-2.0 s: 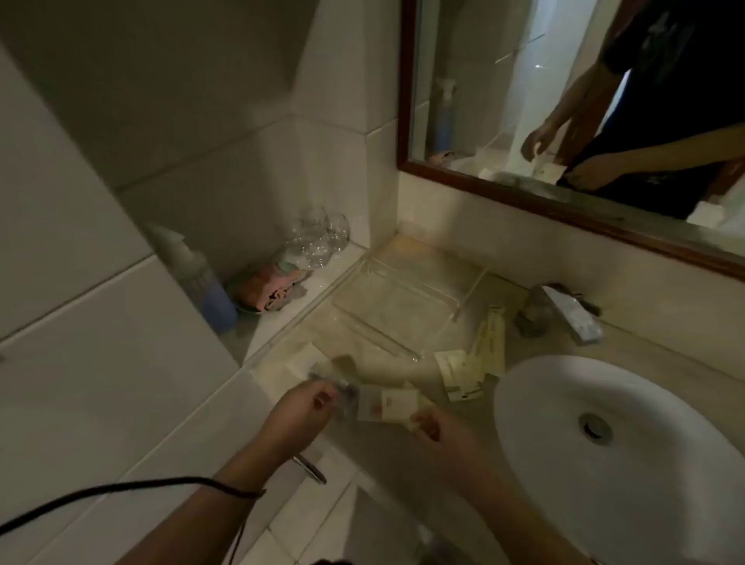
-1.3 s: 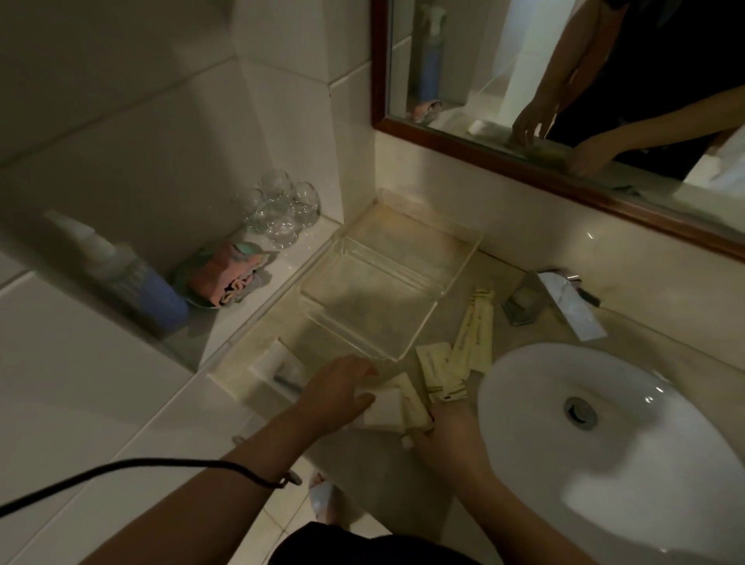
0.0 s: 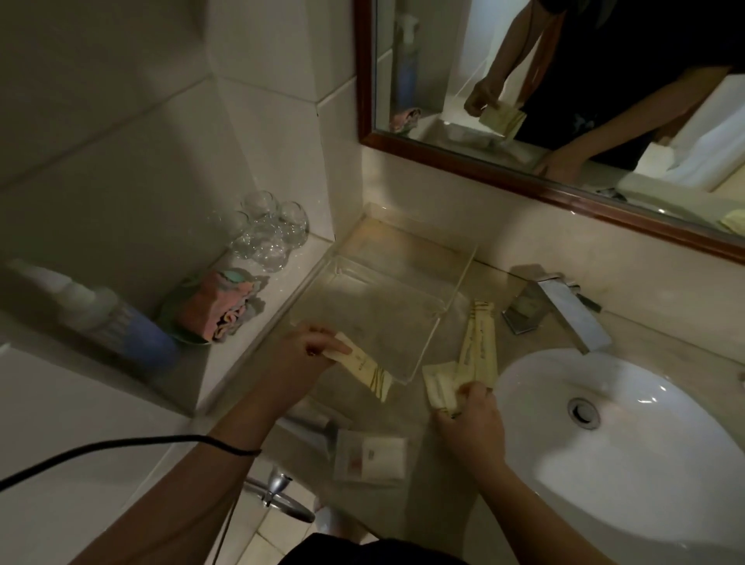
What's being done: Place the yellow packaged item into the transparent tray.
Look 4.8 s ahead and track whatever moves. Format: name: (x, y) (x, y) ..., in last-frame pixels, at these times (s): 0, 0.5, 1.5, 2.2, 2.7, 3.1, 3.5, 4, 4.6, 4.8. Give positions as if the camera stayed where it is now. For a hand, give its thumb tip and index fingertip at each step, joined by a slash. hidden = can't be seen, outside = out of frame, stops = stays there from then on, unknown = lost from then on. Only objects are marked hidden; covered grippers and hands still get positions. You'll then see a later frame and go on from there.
small yellow striped packet: (359, 366) (347, 329) (334, 315) stops
small yellow striped packet: (442, 388) (416, 394) (369, 335) (371, 344) (370, 340) (397, 352) (387, 344) stops
left hand: (338, 357)/(351, 354) (321, 333)/(330, 325) (311, 315)/(316, 305) (339, 341)/(347, 326) (341, 343)/(349, 329) (392, 331)/(397, 330) (453, 372)/(453, 359) (455, 371)/(446, 357) (470, 370)/(456, 370) (478, 372)/(465, 372)
right hand: (439, 408)/(461, 390) (415, 397)/(430, 375) (386, 338)/(377, 325) (379, 350)/(370, 324) (375, 350)/(367, 322) (474, 346)/(486, 342) (484, 367)/(490, 360) (468, 371)/(473, 348) (481, 365)/(480, 368) (505, 362)/(502, 367)

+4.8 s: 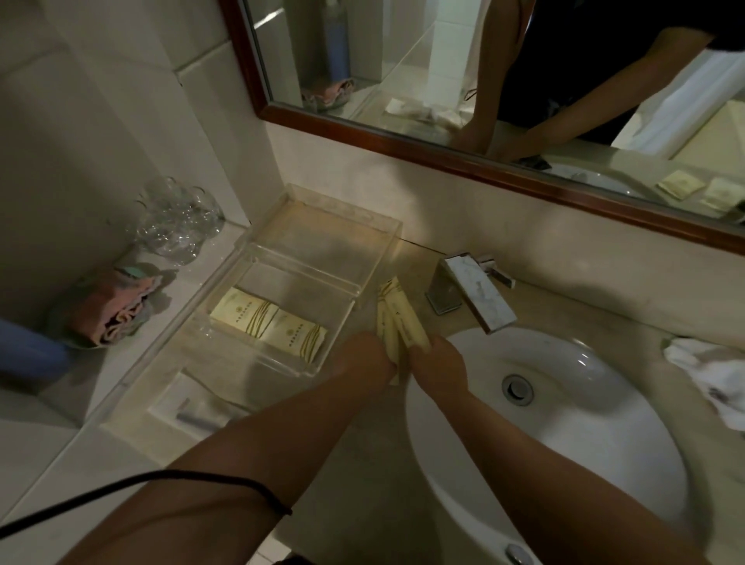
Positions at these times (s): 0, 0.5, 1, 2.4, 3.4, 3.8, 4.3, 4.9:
long yellow striped packet: (388, 332) (392, 338) (314, 310) (259, 295) (260, 290) (251, 284) (250, 288) (272, 297)
long yellow striped packet: (406, 318) (425, 310) (356, 287) (259, 266) (272, 277) (278, 278) (281, 279) (288, 281)
left hand: (392, 358)/(382, 358) (380, 356)/(386, 318) (305, 328)/(314, 321) (232, 281)/(237, 283) (243, 285)/(252, 286) (260, 312)/(264, 299) (258, 318)/(259, 308) (236, 323)/(249, 303)
right hand: (418, 346)/(418, 350) (421, 331)/(419, 316) (358, 291)/(348, 304) (256, 281)/(267, 255) (270, 316)/(276, 289) (269, 315)/(275, 284) (271, 316)/(276, 284) (276, 342)/(288, 313)

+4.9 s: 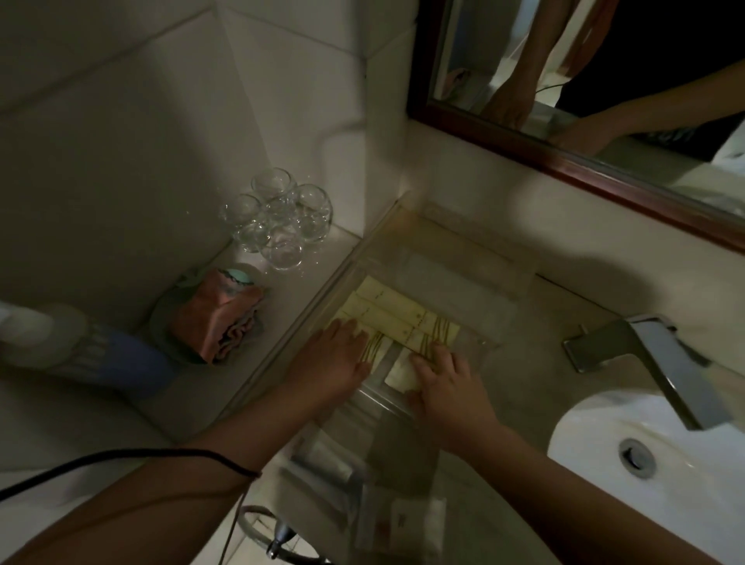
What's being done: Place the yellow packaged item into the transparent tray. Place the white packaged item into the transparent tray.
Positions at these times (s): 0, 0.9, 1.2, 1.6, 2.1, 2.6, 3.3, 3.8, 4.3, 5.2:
small yellow striped packet: (371, 346) (366, 347) (348, 338) (357, 351) stops
white translucent razor packet: (324, 466) (324, 466) (324, 466) (324, 466) (339, 514) (347, 513) (340, 370) (374, 321) (376, 327) (369, 358)
small white packet with red mark: (402, 524) (402, 524) (402, 524) (402, 524) (388, 511) (406, 467) (424, 361) (440, 343) (423, 355) (407, 374)
left hand: (370, 363)/(366, 329) (374, 379)/(379, 343) (387, 389)/(393, 352) (375, 389)/(385, 367) (346, 481)/(352, 435) (330, 506)/(344, 453) (320, 374)/(324, 352) (357, 328)/(362, 308) (359, 330)/(365, 313) (357, 351)/(379, 336)
right hand: (406, 387)/(413, 350) (404, 384)/(409, 352) (406, 375)/(432, 344) (420, 415)/(428, 386) (401, 546)/(404, 487) (428, 493)/(421, 478) (439, 377)/(442, 372) (457, 351)/(460, 354) (440, 370)/(443, 372) (418, 392)/(424, 362)

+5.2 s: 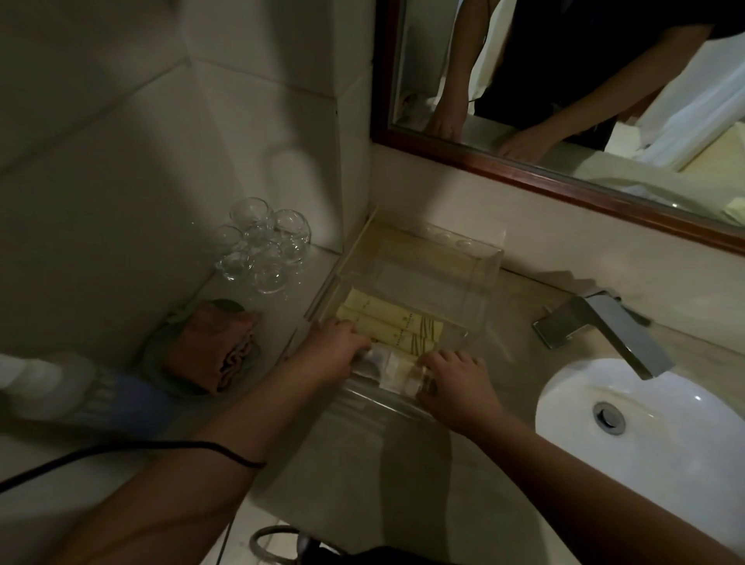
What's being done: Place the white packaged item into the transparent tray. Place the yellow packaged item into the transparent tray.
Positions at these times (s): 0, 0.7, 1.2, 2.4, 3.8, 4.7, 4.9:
white translucent razor packet: (368, 362) (362, 321) (357, 338) (361, 362) hidden hidden (369, 366)
small white packet with red mark: (402, 374) (400, 372) (425, 386) stops
left hand: (353, 359)/(372, 342) (350, 333)/(345, 324) (346, 330)/(358, 305) (328, 346)/(331, 340) outside outside outside
right hand: (415, 387)/(416, 360) (409, 376)/(414, 351) (377, 344)/(378, 351) (400, 360)/(403, 346) outside outside outside

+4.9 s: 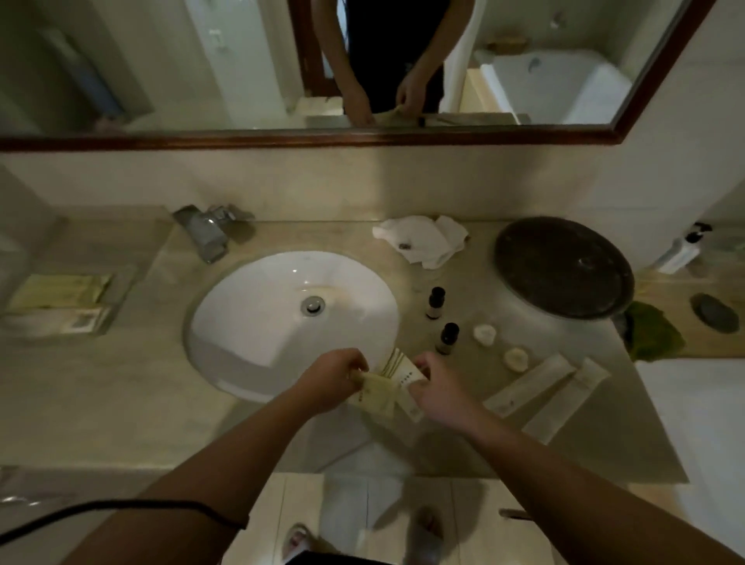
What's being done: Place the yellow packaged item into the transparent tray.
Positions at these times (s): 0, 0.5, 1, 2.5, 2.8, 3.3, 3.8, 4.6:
yellow striped sachet: (374, 393) (130, 379) outside (24, 284) (26, 283) (31, 284) stops
yellow striped sachet: (406, 382) (196, 345) (69, 318) (63, 281) (72, 280) (75, 280) (64, 283) (66, 278)
left hand: (360, 383)/(365, 373) (117, 379)/(120, 360) outside (14, 276)/(18, 273) (17, 275)/(19, 275) (25, 275)/(24, 271) (27, 302)/(43, 292) (24, 296)/(42, 296)
right hand: (409, 382)/(407, 369) (226, 342)/(207, 339) (94, 318)/(99, 306) (85, 268)/(88, 268) (93, 269)/(97, 268) (96, 272)/(105, 266) (79, 292)/(89, 277) (79, 288)/(85, 281)

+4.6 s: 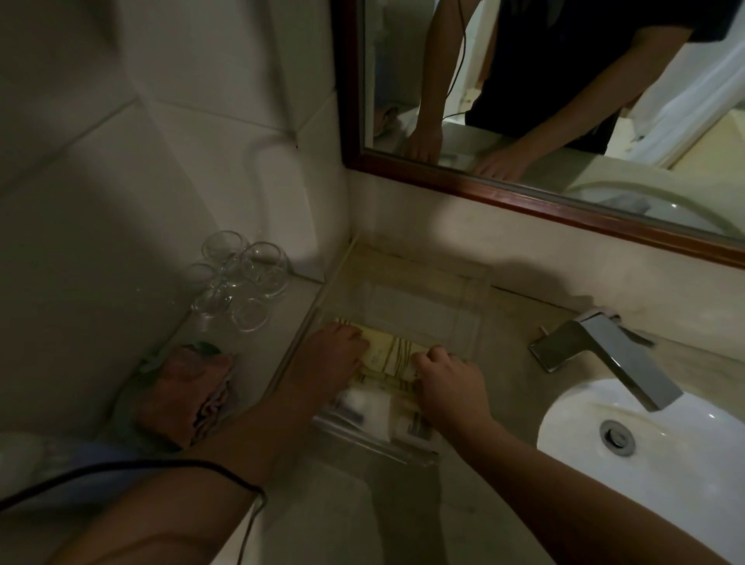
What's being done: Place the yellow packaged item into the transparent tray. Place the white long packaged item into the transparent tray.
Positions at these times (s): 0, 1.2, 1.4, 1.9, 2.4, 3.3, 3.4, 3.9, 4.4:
long white packet: hidden outside outside outside outside outside outside outside (524, 522)
left hand: (353, 365)/(356, 360) outside outside outside outside outside outside outside outside
right hand: (417, 374)/(413, 358) outside outside outside outside outside outside outside outside

